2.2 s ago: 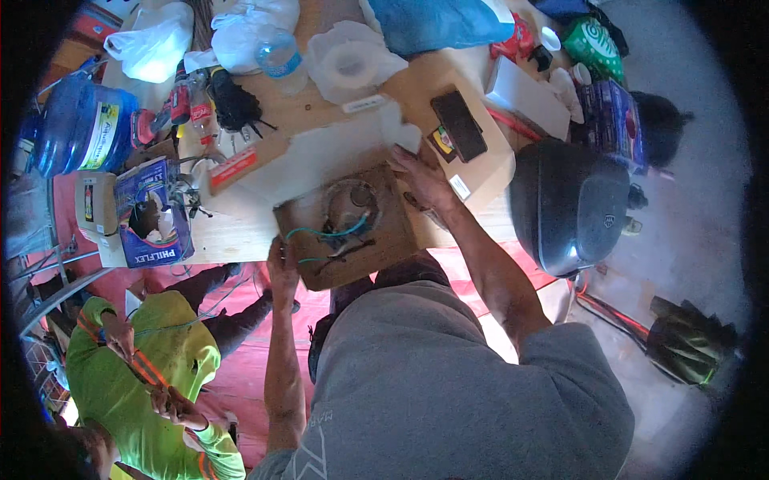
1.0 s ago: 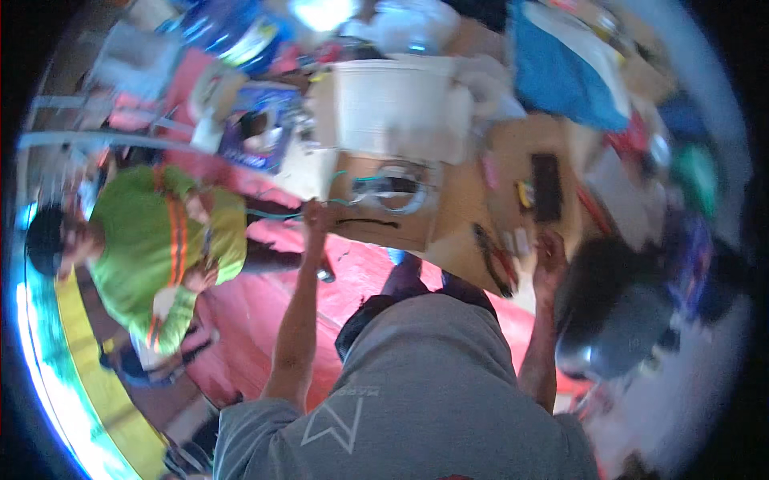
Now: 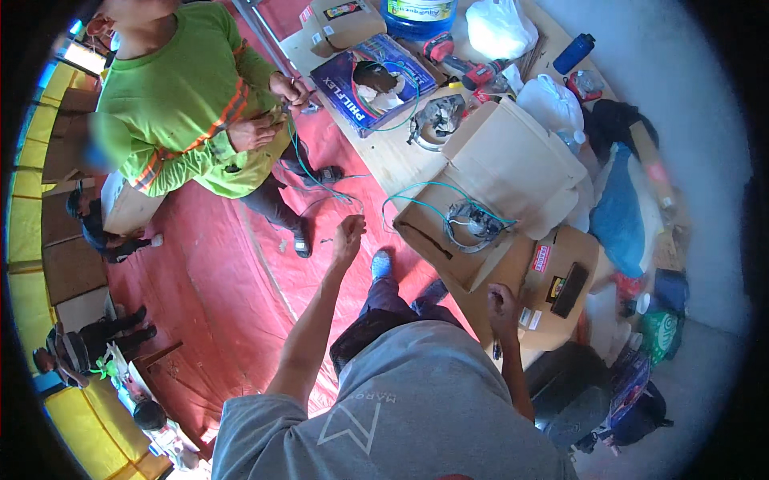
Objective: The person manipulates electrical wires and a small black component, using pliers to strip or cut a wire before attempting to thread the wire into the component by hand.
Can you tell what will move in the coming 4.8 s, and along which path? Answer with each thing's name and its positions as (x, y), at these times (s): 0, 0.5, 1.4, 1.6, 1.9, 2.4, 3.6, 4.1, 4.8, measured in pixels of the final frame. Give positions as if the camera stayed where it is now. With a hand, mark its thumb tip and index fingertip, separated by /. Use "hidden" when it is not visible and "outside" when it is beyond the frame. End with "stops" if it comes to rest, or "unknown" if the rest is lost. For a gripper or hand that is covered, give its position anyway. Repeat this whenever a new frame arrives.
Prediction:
open cardboard box with wired fixture: (478, 202) (482, 205) (473, 208) (475, 203) (475, 204) (455, 196) (482, 225) (483, 229) (489, 222)
left hand: (361, 215)/(364, 214) (363, 216)/(367, 214) (370, 204)/(369, 203) (370, 198)/(371, 202) (387, 196)/(387, 199) (380, 190)/(382, 182) (381, 178)/(380, 170) (375, 191)/(373, 182) (347, 185)/(354, 153)
right hand: (492, 292)/(492, 284) (478, 295)/(479, 294) (473, 283)/(481, 282) (479, 282)/(485, 282) (474, 284)/(484, 281) (465, 281)/(474, 273) (488, 289)/(501, 284) (492, 288)/(500, 281) (494, 286)/(507, 277)

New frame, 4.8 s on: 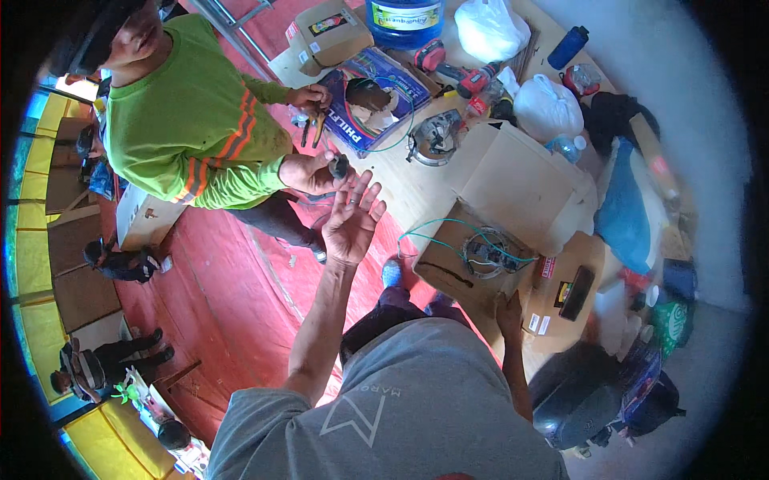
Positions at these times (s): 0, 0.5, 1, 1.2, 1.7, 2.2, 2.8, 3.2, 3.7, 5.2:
black electrical tape roll: (340, 167) (351, 193) (376, 212) (384, 214) (417, 230) (469, 289) (471, 301) (477, 310) (475, 309) (429, 309)
left hand: (346, 201)/(352, 170) (336, 193)/(352, 178) (369, 218)/(380, 201) (376, 219)/(387, 204) (415, 242)/(417, 217) (460, 303)/(473, 276) (470, 313)/(473, 299) (477, 323)/(477, 310) (478, 295)/(476, 306) (404, 296)/(430, 292)
right hand: (500, 290)/(514, 281) (501, 292)/(514, 281) (502, 291)/(514, 280) (499, 289)/(512, 280) (513, 299)/(521, 291) (468, 301)/(474, 281) (473, 307)/(476, 293) (482, 308)/(482, 293) (477, 306)/(481, 294) (439, 323)/(440, 291)

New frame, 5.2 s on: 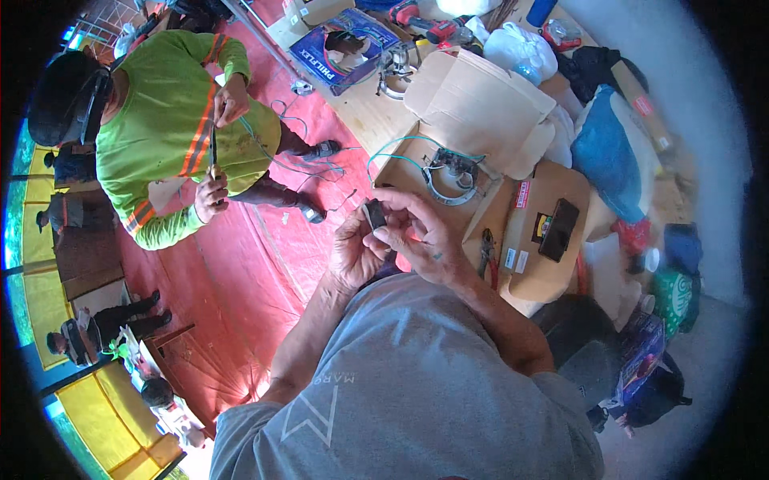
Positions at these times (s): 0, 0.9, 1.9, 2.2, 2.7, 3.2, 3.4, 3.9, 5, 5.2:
black electrical tape roll: (375, 216) (383, 214) (380, 203) (387, 208) (389, 207) (389, 203) (385, 210) (389, 229) (420, 236) (429, 234)
left hand: (353, 207)/(380, 203) (359, 210)/(369, 198) (378, 226)/(367, 202) (380, 229)/(374, 212) (376, 224)/(373, 214) (374, 211)/(373, 208) (370, 211)/(374, 208) (369, 233)/(367, 234) (405, 238)/(398, 231) (407, 233)/(404, 230)
right hand: (382, 229)/(380, 191) (388, 223)/(381, 213) (397, 196)/(380, 184) (388, 206)/(380, 182) (395, 212)/(388, 178) (392, 209)/(394, 187) (390, 211)/(388, 196) (390, 234)/(391, 219) (415, 237)/(416, 232) (422, 235)/(420, 232)

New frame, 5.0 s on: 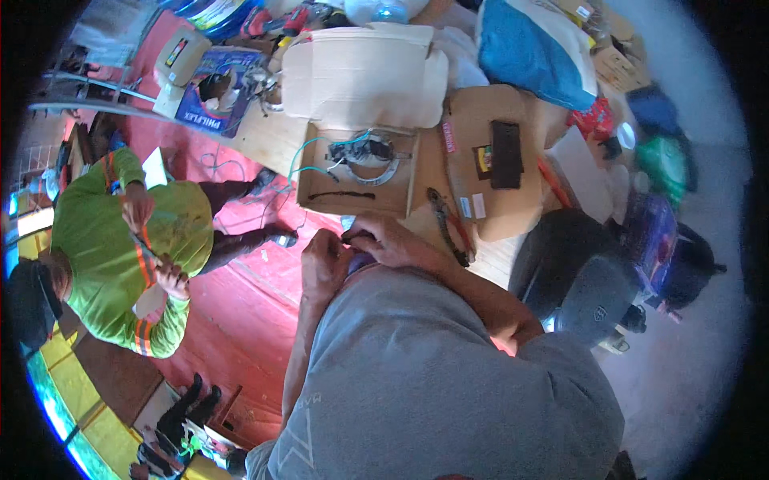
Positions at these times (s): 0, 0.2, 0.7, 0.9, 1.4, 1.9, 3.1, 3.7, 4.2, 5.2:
black electrical tape roll: (357, 236) (363, 231) (373, 231) (368, 234) (343, 239) (314, 248) (291, 253) (292, 262) (295, 270) (289, 258)
left hand: (345, 244)/(335, 242) (343, 240)/(338, 239) (348, 239)/(347, 235) (342, 240)/(344, 236) (322, 250)/(320, 247) (309, 267)/(295, 241) (299, 258)/(283, 247) (305, 268)/(288, 253) (305, 279)/(297, 262) (303, 263)/(292, 254)
right hand: (350, 241)/(350, 235) (355, 237)/(353, 233) (361, 235)/(360, 230) (357, 237)/(357, 229) (341, 238)/(342, 236) (317, 224)/(302, 232) (291, 248)/(292, 240) (292, 247)/(297, 242) (302, 253)/(300, 249) (294, 259)/(286, 249)

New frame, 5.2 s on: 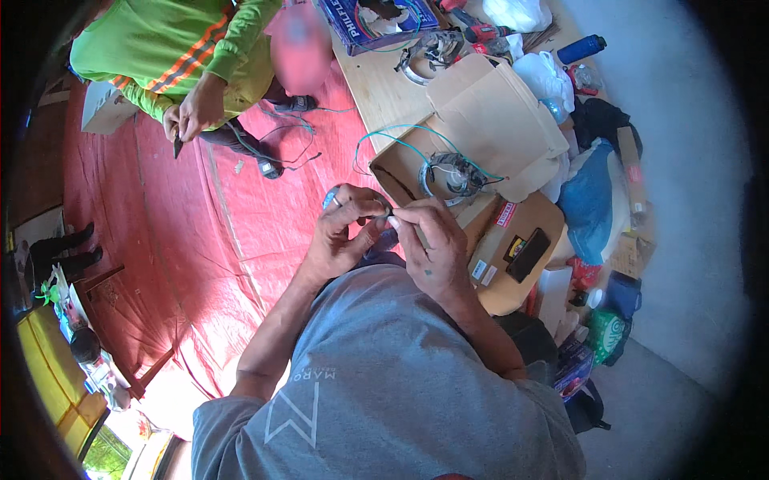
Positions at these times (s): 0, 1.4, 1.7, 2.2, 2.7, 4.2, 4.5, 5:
black electrical tape roll: (384, 214) (368, 186) (373, 194) (381, 206) (389, 196) (399, 199) (401, 201) (402, 209)
left hand: (382, 226)/(385, 212) (345, 182)/(362, 177) (349, 184)/(368, 183) (354, 208)/(370, 207) (387, 218)/(391, 197) (392, 219)/(382, 185) (387, 225)/(372, 198) (384, 226)/(374, 204)
right hand: (397, 220)/(402, 207) (390, 215)/(400, 208) (397, 199)/(399, 183) (397, 198)/(390, 181) (410, 186)/(405, 167) (406, 191)/(402, 178) (413, 187)/(413, 171) (421, 197)/(417, 180)

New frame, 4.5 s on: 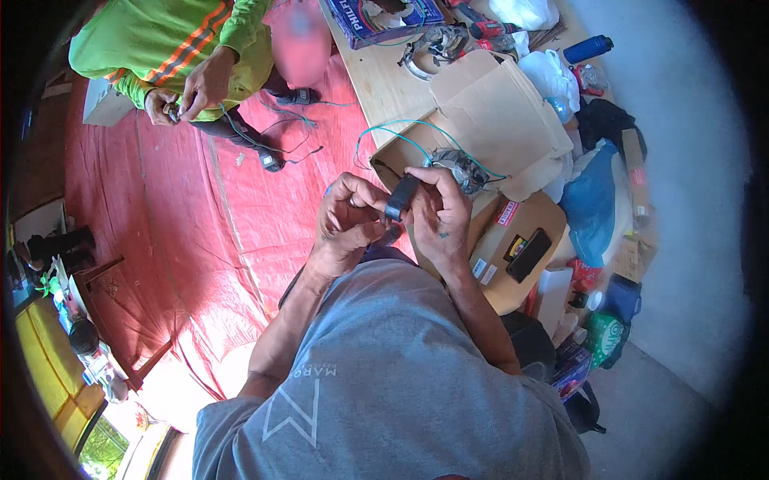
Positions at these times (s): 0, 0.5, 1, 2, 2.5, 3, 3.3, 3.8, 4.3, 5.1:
left hand: (385, 222)/(370, 194) (382, 223)/(373, 200) (390, 224)/(396, 204) (391, 221)/(397, 193) (393, 219)/(401, 194) (394, 220)/(400, 198) (391, 222)/(396, 203) (396, 218)/(404, 199) (392, 215)/(396, 193) (390, 211)/(393, 196)
right hand: (413, 184)/(413, 167) (421, 194)/(417, 176) (421, 193)/(417, 178) (414, 206)/(404, 187) (404, 208)/(410, 199) (406, 207)/(411, 199) (415, 202)/(416, 188) (406, 207)/(414, 204) (414, 197)/(417, 190) (400, 204)/(406, 198)

